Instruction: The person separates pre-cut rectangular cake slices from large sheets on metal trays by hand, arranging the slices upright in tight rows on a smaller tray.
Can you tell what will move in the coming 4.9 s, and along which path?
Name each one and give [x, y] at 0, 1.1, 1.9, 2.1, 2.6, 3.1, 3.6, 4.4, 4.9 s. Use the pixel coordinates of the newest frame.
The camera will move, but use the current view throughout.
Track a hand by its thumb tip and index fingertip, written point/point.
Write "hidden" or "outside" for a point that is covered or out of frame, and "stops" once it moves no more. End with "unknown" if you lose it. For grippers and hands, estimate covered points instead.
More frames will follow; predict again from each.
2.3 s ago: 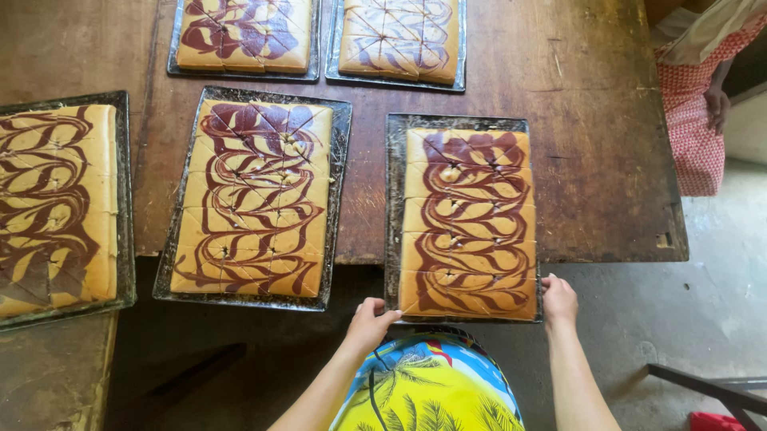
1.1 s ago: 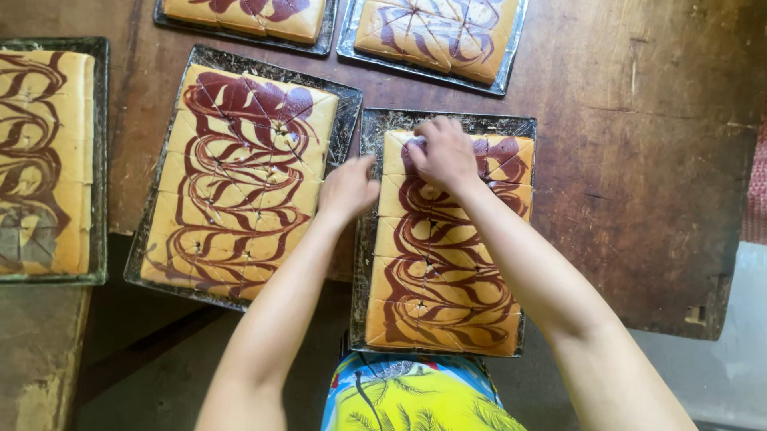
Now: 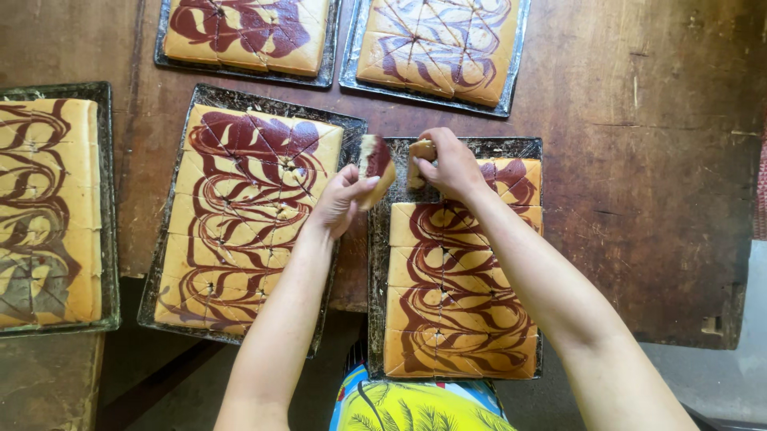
marbled cake slice: hidden hidden hidden hidden hidden hidden [429, 247] [420, 260] [420, 260]
left hand: [377, 179]/[371, 172] [397, 227]/[390, 210] [380, 229]/[374, 218] [387, 224]/[377, 201] [401, 223]/[379, 207] [403, 275]/[396, 255] [389, 274]/[375, 257] [398, 273]/[384, 235] [377, 289]/[372, 263]
right hand: [418, 157]/[426, 135] [397, 217]/[409, 200] [420, 211]/[422, 183] [414, 218]/[413, 192] [415, 248]/[413, 237] [408, 268]/[404, 240] [436, 256]/[430, 238] [432, 258]/[440, 253] [397, 299]/[405, 289]

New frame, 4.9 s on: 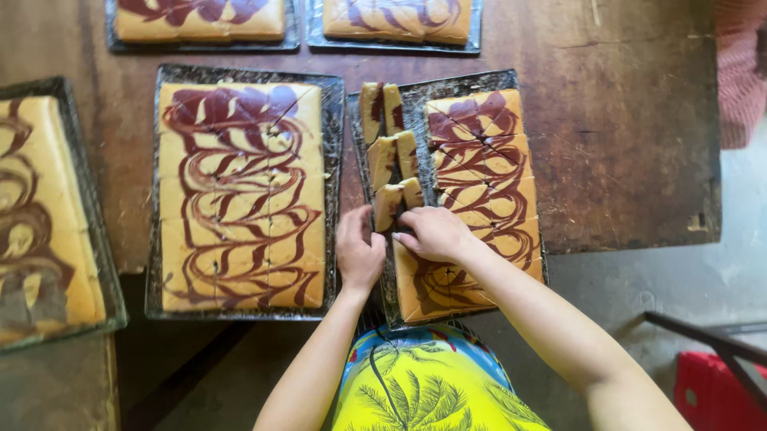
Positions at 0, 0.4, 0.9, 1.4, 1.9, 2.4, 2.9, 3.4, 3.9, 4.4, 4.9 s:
marbled cake slice: hidden [404, 229] [424, 216] [420, 230] [411, 219] stops
marbled cake slice: hidden hidden hidden hidden hidden [412, 261] [407, 282] [407, 276] [392, 266] stops
marbled cake slice: hidden hidden hidden hidden hidden [439, 244] [430, 271] [427, 269] [416, 259] stops
left hand: [376, 231]/[367, 207] [414, 251]/[390, 231] [390, 267]/[379, 256] [411, 255]/[395, 226] [409, 319]/[414, 309] [426, 298]/[409, 304] [417, 303]/[414, 278] [415, 289]/[420, 259] [404, 292]/[387, 264] [399, 234]/[386, 213] [433, 113]/[425, 91]
right hand: [397, 236]/[403, 228] [414, 253]/[403, 227] [435, 240]/[432, 211] [440, 242]/[434, 217] [412, 283]/[412, 273] [433, 286]/[440, 264] [440, 288]/[434, 265] [429, 292]/[427, 265] [495, 279]/[493, 269] [486, 226]/[484, 213] [435, 115]/[443, 97]

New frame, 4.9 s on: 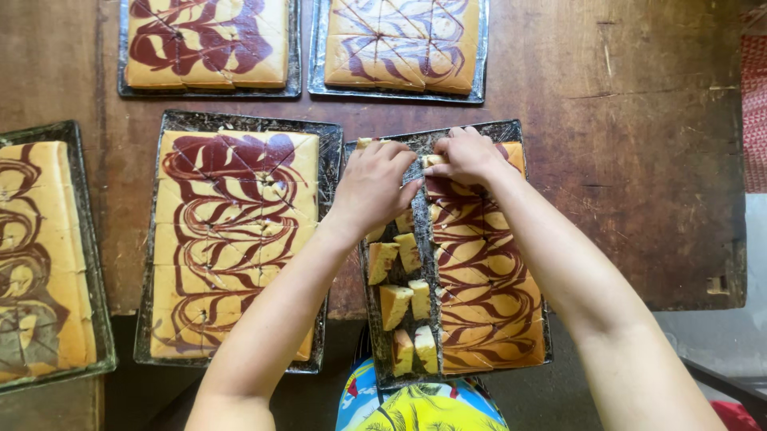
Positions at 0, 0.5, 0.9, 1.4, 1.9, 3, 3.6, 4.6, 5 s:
marbled cake slice: [435, 162] [455, 148] [445, 149] [453, 142] stops
marbled cake slice: hidden [445, 179] [410, 122] [419, 142] [425, 139] stops
marbled cake slice: hidden hidden hidden [433, 207] [454, 187] [467, 193] stops
marbled cake slice: hidden hidden hidden hidden hidden [440, 246] [467, 232] [476, 240] [476, 240]
left hand: [420, 182]/[412, 158] [440, 203]/[436, 176] [423, 136]/[407, 100] [413, 143]/[413, 128] [449, 206]/[428, 195] [433, 202]/[427, 174] [435, 239]/[428, 231] [437, 236]/[433, 216] [445, 236]/[431, 198]
right hand: [429, 170]/[439, 149] [455, 153]/[451, 131] [436, 149]/[440, 118] [427, 216]/[445, 194] [463, 190]/[448, 170] [434, 255]/[450, 241] [470, 245]/[458, 220] [518, 255]/[521, 234] [517, 352]/[517, 338]

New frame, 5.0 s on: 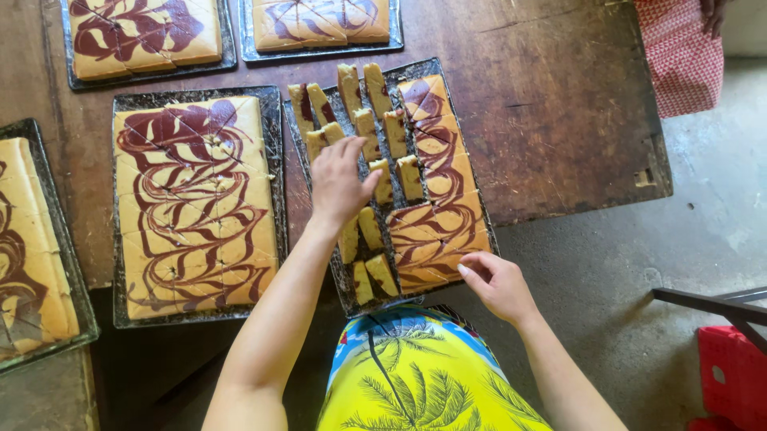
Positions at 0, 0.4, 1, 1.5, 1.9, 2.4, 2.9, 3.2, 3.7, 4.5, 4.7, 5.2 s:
left hand: [383, 174]/[363, 141] [365, 223]/[349, 193] [308, 246]/[292, 215] [355, 227]/[341, 207] [422, 238]/[412, 216] [406, 196]/[397, 176] [401, 218]/[389, 186] [365, 204]/[344, 176] [359, 222]/[340, 188] [429, 249]/[418, 231] [437, 260]/[428, 227] [434, 240]/[411, 208]
right hand: [463, 270]/[465, 261] [414, 255]/[413, 221] [395, 225]/[405, 209] [420, 208]/[413, 204] [429, 208]/[416, 179] [428, 205]/[419, 182] [426, 235]/[426, 224] [404, 267]/[402, 236] [407, 268]/[396, 243] [446, 213]/[448, 208] [455, 215]/[457, 211] [436, 244]/[430, 214]

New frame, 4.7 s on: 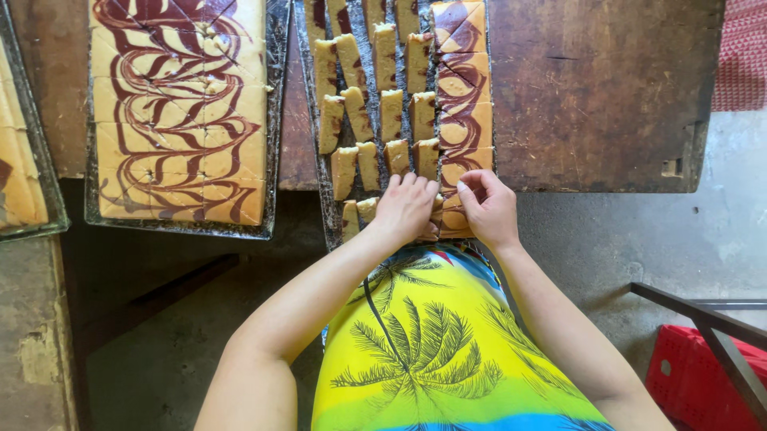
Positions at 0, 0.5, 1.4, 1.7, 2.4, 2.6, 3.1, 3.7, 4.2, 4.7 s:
marbled cake slice: hidden [425, 194] [447, 209] [419, 192] [422, 201] [426, 210] [423, 215] [442, 216] [422, 232] [422, 232]
marbled cake slice: hidden hidden hidden [423, 233] [394, 217] [397, 216] [396, 218] [407, 213] stops
left hand: [432, 229]/[429, 193] [434, 208]/[415, 170] [415, 222]/[416, 218] [413, 243]/[427, 218] [400, 228]/[391, 207] [390, 213]/[392, 195] [391, 218]/[388, 199] [388, 189]/[388, 157] [456, 35]/[468, 6] [466, 41]/[469, 10]
right hand: [461, 185]/[464, 181] [435, 213]/[435, 179] [455, 230]/[464, 204] [444, 219]/[456, 191] [429, 202]/[432, 180] [436, 212]/[434, 191] [460, 198]/[452, 176] [442, 211]/[440, 199] [479, 56]/[486, 44] [469, 45]/[481, 30]

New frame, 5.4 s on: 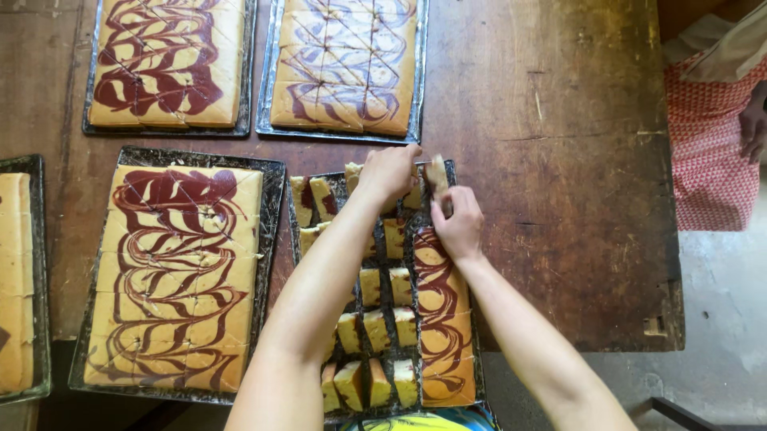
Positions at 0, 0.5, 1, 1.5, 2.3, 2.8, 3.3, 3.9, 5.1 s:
marbled cake slice: hidden hidden [495, 240] [471, 276] [451, 240] [451, 230] stops
marbled cake slice: hidden hidden hidden [450, 228] [438, 253] [425, 241] [428, 232] stops
marbled cake slice: hidden hidden hidden hidden hidden [447, 277] [452, 266] [487, 298] [453, 260]
left hand: [410, 175]/[418, 153] [412, 180]/[418, 151] [443, 257]/[433, 237] [442, 249]/[442, 221] [430, 242]/[429, 225] [428, 233]/[422, 206] [427, 232]/[422, 196] [459, 308]/[450, 282] [433, 280]/[432, 253]
right hand: [435, 200]/[443, 199] [437, 211]/[450, 213] [490, 234]/[499, 232] [485, 274]/[485, 269] [459, 243]/[456, 238] [442, 271]/[456, 267] [453, 277]/[465, 266] [510, 303]/[506, 297] [458, 277]/[461, 278]

